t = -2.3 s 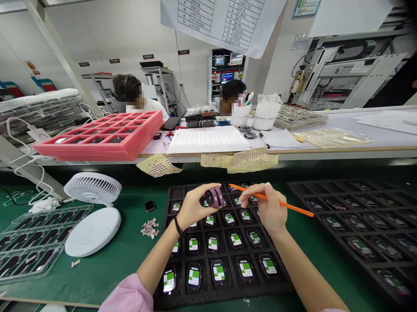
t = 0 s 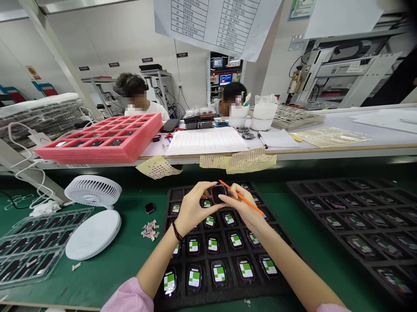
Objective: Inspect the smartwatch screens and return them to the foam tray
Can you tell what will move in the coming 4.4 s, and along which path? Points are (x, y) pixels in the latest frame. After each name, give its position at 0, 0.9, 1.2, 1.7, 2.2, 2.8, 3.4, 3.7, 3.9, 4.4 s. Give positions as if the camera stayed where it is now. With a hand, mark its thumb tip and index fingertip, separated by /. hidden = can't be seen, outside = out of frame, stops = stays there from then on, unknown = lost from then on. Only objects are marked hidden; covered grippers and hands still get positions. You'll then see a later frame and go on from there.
orange stick tool: (242, 197) (245, 195) (243, 197) (193, 187) (245, 183) (248, 186) (252, 190) (247, 178) (246, 175) (244, 182)
purple smartwatch: (209, 194) (199, 182) (187, 187) (174, 196) stops
purple smartwatch: (219, 193) (225, 189) (223, 191) (188, 193) (189, 193) (191, 192) (191, 192) hidden hidden hidden
purple smartwatch: (232, 189) (232, 189) (232, 189) (232, 189) (232, 189) (232, 185) (228, 192) (207, 181) stops
purple smartwatch: (246, 186) (246, 186) (246, 186) (246, 186) (244, 185) (243, 185) (241, 195) (231, 181) (227, 176) (225, 181)
left hand: (223, 204)/(218, 184) (205, 189)/(198, 174) (189, 193)/(188, 181) (178, 201)/(178, 194) (211, 193)/(212, 192) (235, 192)/(231, 184) (227, 189)/(226, 186) (207, 180)/(211, 181) (206, 182)/(206, 175) (209, 186)/(205, 175)
right hand: (221, 196)/(238, 199) (226, 189)/(240, 195) (224, 191)/(238, 196) (186, 185)/(188, 181) (240, 179)/(240, 180) (237, 179)/(237, 180) (238, 191)/(234, 186) (231, 179)/(229, 170) (229, 177)/(227, 167) (228, 180)/(225, 174)

